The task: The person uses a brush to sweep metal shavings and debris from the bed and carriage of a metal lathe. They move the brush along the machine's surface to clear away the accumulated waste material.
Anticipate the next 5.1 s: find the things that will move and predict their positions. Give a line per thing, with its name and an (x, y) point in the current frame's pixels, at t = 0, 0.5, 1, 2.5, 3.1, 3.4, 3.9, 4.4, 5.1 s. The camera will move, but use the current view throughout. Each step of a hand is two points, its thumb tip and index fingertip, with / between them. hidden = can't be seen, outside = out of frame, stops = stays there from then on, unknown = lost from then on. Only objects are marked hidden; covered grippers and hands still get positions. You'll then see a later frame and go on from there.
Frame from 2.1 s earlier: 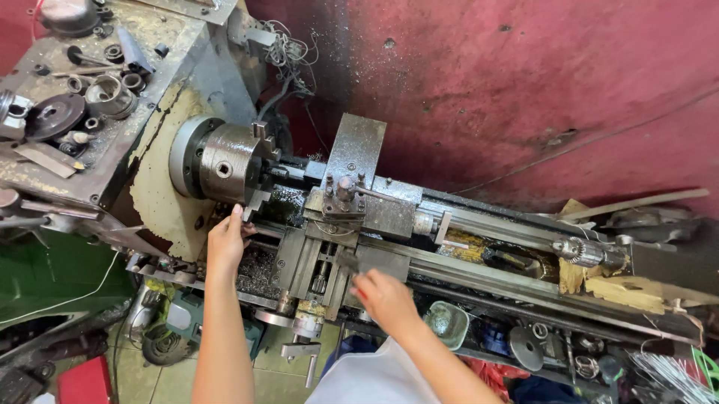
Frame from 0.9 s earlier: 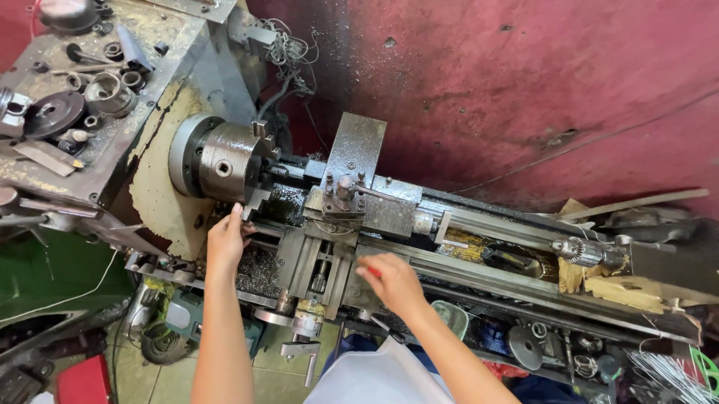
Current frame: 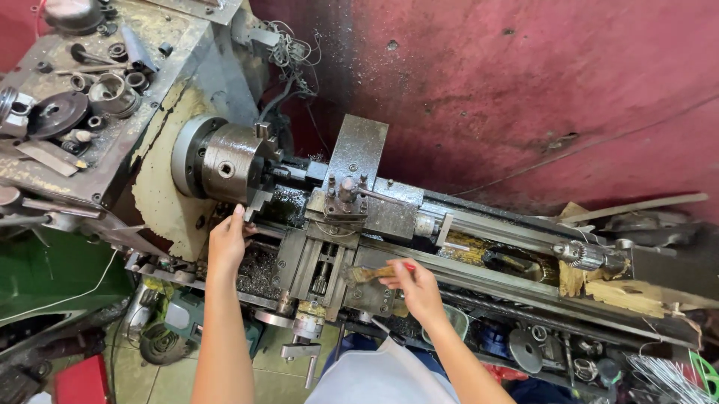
small paintbrush with red-tipped wooden handle: (380, 272) (397, 268) (394, 262) (400, 265) (386, 269) (415, 281) (404, 268) (454, 282) (429, 297)
right hand: (397, 264)/(387, 263) (406, 268)/(408, 262) (398, 262)/(402, 259) (406, 265)/(408, 263) (389, 270)/(391, 267) (420, 282)/(422, 279) (409, 270)/(413, 266) (463, 286)/(466, 284) (435, 300)/(436, 299)

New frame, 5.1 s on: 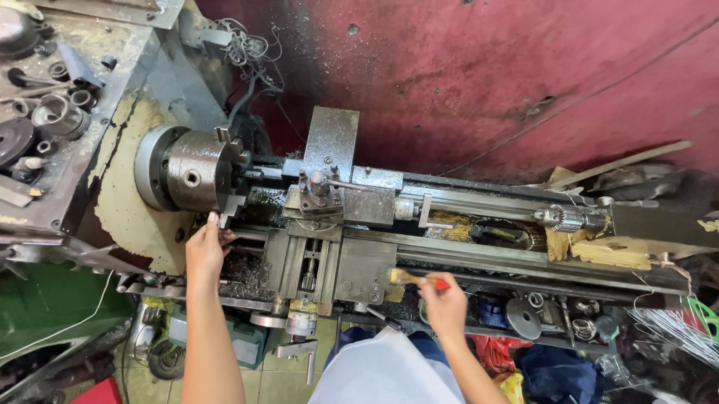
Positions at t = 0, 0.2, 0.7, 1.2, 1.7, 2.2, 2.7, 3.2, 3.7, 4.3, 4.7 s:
small paintbrush with red-tipped wooden handle: (416, 279) (412, 274) (392, 279) (386, 282) (383, 271) (403, 290) (430, 291) (391, 276) (352, 301) (383, 296) (407, 291)
right hand: (422, 281)/(423, 281) (418, 276)/(421, 273) (398, 280)/(398, 280) (391, 283)/(393, 279) (388, 274)/(389, 270) (409, 290)/(408, 288) (436, 293)/(435, 292) (397, 279)/(398, 274) (350, 305)/(355, 303) (387, 296)/(388, 295) (414, 289)/(416, 287)

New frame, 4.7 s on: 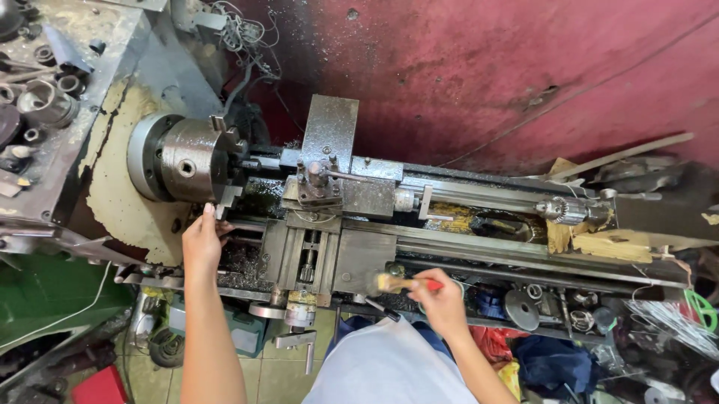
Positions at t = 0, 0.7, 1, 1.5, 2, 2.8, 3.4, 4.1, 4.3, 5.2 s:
small paintbrush with red-tipped wooden handle: (407, 284) (404, 263) (422, 253) (429, 270) (428, 268) (422, 286) (420, 295) (422, 284) (439, 270) (426, 270)
right hand: (413, 282)/(415, 281) (408, 263)/(412, 258) (428, 254)/(431, 248) (431, 276)/(434, 268) (433, 273)/(436, 266) (429, 290)/(430, 286) (431, 300)/(431, 294) (431, 287)/(432, 282) (447, 275)/(448, 271) (431, 277)/(433, 270)

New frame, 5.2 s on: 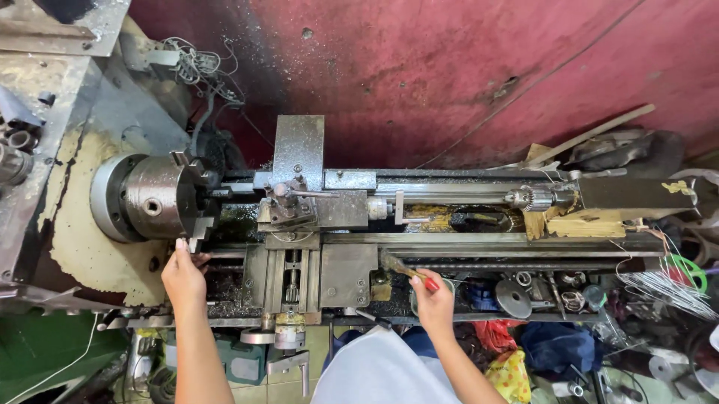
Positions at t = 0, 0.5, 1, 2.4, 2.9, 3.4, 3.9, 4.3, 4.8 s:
small paintbrush with red-tipped wooden handle: (409, 273) (507, 275) (447, 267) (494, 260) (463, 257) (486, 257) (474, 251) (530, 244) (420, 243)
left hand: (178, 243)/(201, 250) (177, 243)/(199, 250) (177, 243)/(198, 251) (331, 202)/(274, 175) (343, 198)/(280, 172) (343, 194)/(285, 171) (347, 195)/(290, 172) (348, 196)/(287, 169) (347, 198)/(283, 170)
right hand: (414, 280)/(416, 272) (515, 283)/(519, 279) (455, 274)/(457, 267) (502, 263)/(502, 260) (470, 259)/(471, 256) (494, 261)/(497, 258) (481, 253)/(482, 251) (532, 248)/(539, 246) (425, 244)/(426, 241)

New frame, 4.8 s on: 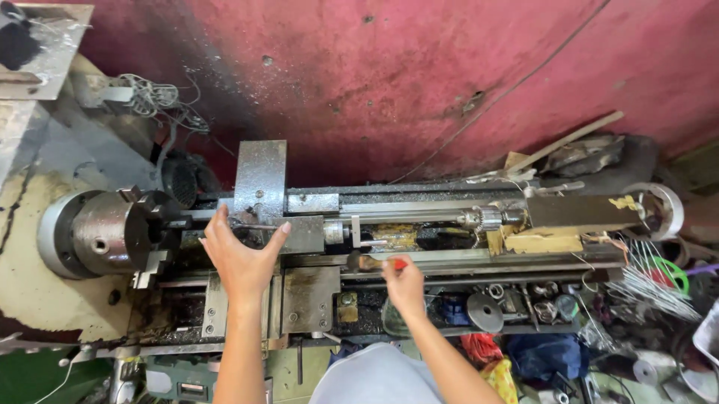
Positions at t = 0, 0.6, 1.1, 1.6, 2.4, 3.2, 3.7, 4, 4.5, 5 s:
small paintbrush with red-tipped wooden handle: (380, 263) (504, 249) (428, 259) (380, 266) (501, 287) (470, 293) (487, 292) (399, 293) (386, 289) (506, 294)
right hand: (385, 264)/(386, 260) (504, 259)/(511, 257) (425, 266)/(430, 264) (388, 269)/(391, 265) (499, 298)/(507, 291) (476, 302)/(478, 294) (487, 303)/(491, 297) (400, 304)/(398, 293) (390, 299)/(390, 289) (508, 305)/(515, 298)

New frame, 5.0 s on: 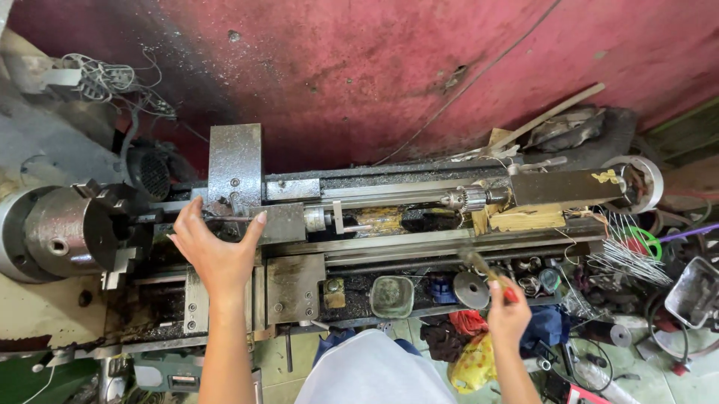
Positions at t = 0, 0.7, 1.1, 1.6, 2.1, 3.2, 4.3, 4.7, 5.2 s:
small paintbrush with red-tipped wooden handle: (491, 275) (380, 283) (370, 280) (503, 274) (464, 269) (358, 249) (472, 244) (454, 237) (376, 219)
right hand: (493, 285)/(500, 279) (384, 295)/(382, 281) (373, 291)/(373, 277) (504, 286)/(513, 276) (468, 276)/(470, 269) (361, 254)/(363, 249) (474, 247)/(476, 244) (453, 245)/(456, 242) (379, 225)/(379, 215)

